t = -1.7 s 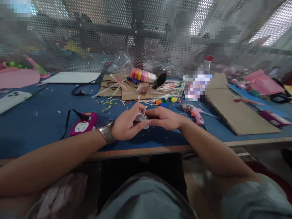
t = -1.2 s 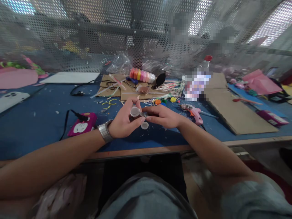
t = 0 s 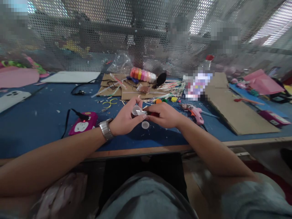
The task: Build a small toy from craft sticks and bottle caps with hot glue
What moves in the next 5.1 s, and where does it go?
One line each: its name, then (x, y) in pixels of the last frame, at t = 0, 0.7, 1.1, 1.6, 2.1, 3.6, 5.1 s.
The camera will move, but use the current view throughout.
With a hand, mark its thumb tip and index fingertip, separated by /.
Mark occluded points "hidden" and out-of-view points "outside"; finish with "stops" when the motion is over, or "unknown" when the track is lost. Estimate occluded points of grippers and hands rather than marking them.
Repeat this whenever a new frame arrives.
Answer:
white plastic bottle cap: (136, 110) (137, 111) (140, 112) (137, 109) (136, 107) (136, 103) (138, 110)
left hand: (147, 115)/(141, 110) (148, 117)/(141, 111) (147, 118)/(144, 111) (147, 116)/(141, 109) (145, 113)/(140, 106) (143, 108)/(141, 102) (146, 114)/(142, 110)
right hand: (143, 118)/(142, 115) (143, 119)/(145, 119) (143, 118)/(151, 120) (145, 116)/(152, 119) (146, 114)/(155, 117) (144, 113)/(155, 118) (144, 117)/(147, 118)

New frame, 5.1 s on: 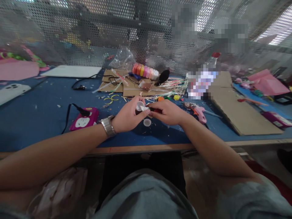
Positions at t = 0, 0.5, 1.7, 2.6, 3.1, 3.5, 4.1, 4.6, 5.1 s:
white plastic bottle cap: (140, 106) (142, 108) (138, 102) (145, 108) (145, 110) (144, 106) stops
red and black utility knife: (155, 110) (155, 112) (159, 103) (161, 104) (158, 105) (158, 103) (163, 102) (162, 101) (159, 104)
left hand: (149, 111)/(144, 107) (149, 111)/(147, 109) (147, 107)/(142, 103) (148, 106)/(145, 111) (148, 108)/(144, 113) (152, 105)/(145, 110) (147, 101)/(146, 112) stops
right hand: (146, 114)/(149, 115) (146, 114)/(152, 116) (149, 106)/(149, 104) (146, 109)/(147, 107) (147, 113)/(150, 112) (146, 109)/(150, 109) (145, 109)/(148, 105) (144, 108)/(148, 107) (146, 105)/(148, 107)

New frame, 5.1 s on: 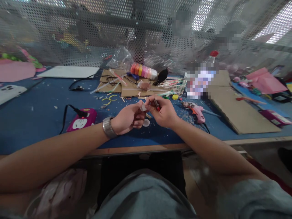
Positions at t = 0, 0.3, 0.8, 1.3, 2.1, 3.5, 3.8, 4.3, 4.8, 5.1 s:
left hand: (145, 100)/(144, 110) (145, 97)/(143, 109) (146, 99)/(143, 111) (147, 101)/(143, 110) (149, 101)/(144, 109) (149, 101)/(144, 112) (148, 102)/(144, 112) (148, 100)/(145, 112) (150, 102)/(145, 111) (151, 102)/(145, 115)
right hand: (144, 106)/(146, 107) (142, 105)/(146, 104) (140, 107)/(147, 108) (141, 108)/(146, 110) (142, 106)/(147, 107) (142, 108)/(146, 106) (143, 106)/(147, 108) (143, 107)/(145, 109) (143, 107)/(148, 111) (146, 110)/(146, 114)

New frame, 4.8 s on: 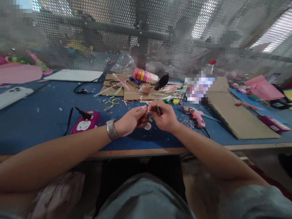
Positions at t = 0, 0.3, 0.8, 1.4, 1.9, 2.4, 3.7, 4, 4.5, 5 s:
left hand: (152, 106)/(147, 114) (153, 107)/(147, 119) (151, 105)/(146, 113) (152, 104)/(147, 116) (151, 105)/(147, 115) (151, 104)/(147, 116) (151, 103)/(147, 117) (149, 101)/(146, 118) (152, 106)/(147, 114) (150, 103)/(145, 117)

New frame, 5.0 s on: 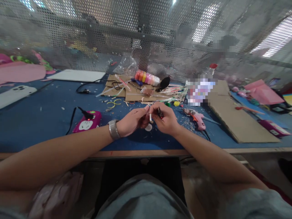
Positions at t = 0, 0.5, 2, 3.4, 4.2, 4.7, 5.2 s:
white plastic bottle cap: (149, 111) (149, 114) (141, 106) (144, 107) (144, 105) (145, 105) (147, 107)
left hand: (153, 105)/(147, 118) (154, 106)/(147, 122) (146, 104)/(145, 103) (153, 108)/(150, 107) (153, 108)/(144, 101) (153, 107)/(146, 103) (154, 110)/(145, 106)
right hand: (150, 113)/(152, 116) (153, 115)/(151, 120) (156, 104)/(150, 104) (149, 113)/(152, 118) (152, 111)/(145, 106) stops

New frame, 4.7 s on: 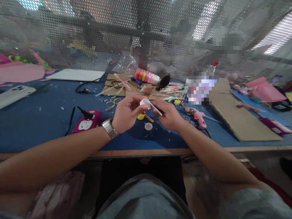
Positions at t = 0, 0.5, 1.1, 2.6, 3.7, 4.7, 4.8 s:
white plastic bottle cap: (145, 104) (147, 106) (146, 105) (145, 103) (146, 108) (148, 111) (148, 111)
left hand: (153, 106)/(145, 102) (154, 109)/(145, 105) (152, 109)/(145, 104) (145, 101)/(147, 101) (148, 100)/(149, 114) (152, 106)/(148, 118) (153, 106)/(148, 118)
right hand: (151, 111)/(144, 106) (152, 111)/(143, 105) (153, 110)/(144, 102) (153, 111)/(144, 103) (149, 112)/(147, 108) (148, 115)/(153, 116) (148, 114)/(153, 117)

